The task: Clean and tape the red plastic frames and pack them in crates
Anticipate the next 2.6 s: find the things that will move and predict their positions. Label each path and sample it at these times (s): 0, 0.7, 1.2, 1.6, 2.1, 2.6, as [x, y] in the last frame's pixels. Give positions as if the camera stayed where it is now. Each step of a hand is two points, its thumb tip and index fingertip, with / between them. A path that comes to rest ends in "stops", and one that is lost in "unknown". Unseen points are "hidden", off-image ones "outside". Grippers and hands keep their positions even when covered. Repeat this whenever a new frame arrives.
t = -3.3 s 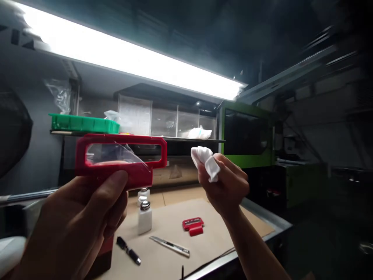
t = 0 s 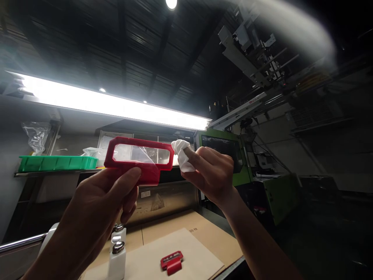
red plastic frame with clear window: [140, 158] [136, 159] [159, 169] [167, 183] [156, 192] [149, 202]
white wiping cloth: [183, 154] [189, 156] [187, 219] [167, 235] [197, 229] [184, 234]
left hand: [144, 170]/[137, 187] [142, 172]/[130, 192] [159, 175]/[153, 174] [163, 189]/[159, 187] [155, 196]/[150, 192] [144, 212]/[143, 211]
right hand: [183, 162]/[180, 150] [187, 163]/[183, 155] [179, 223]/[183, 220] [174, 233]/[173, 237] [190, 212]/[188, 219] [183, 212]/[178, 222]

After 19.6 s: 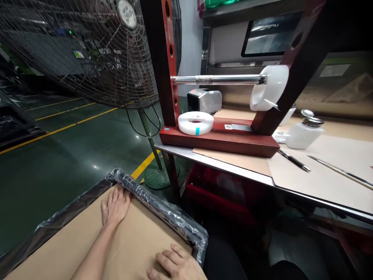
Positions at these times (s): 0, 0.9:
brown cardboard sheet: [119, 245] [108, 264]
right hand: outside/[146, 272] outside/[153, 276]

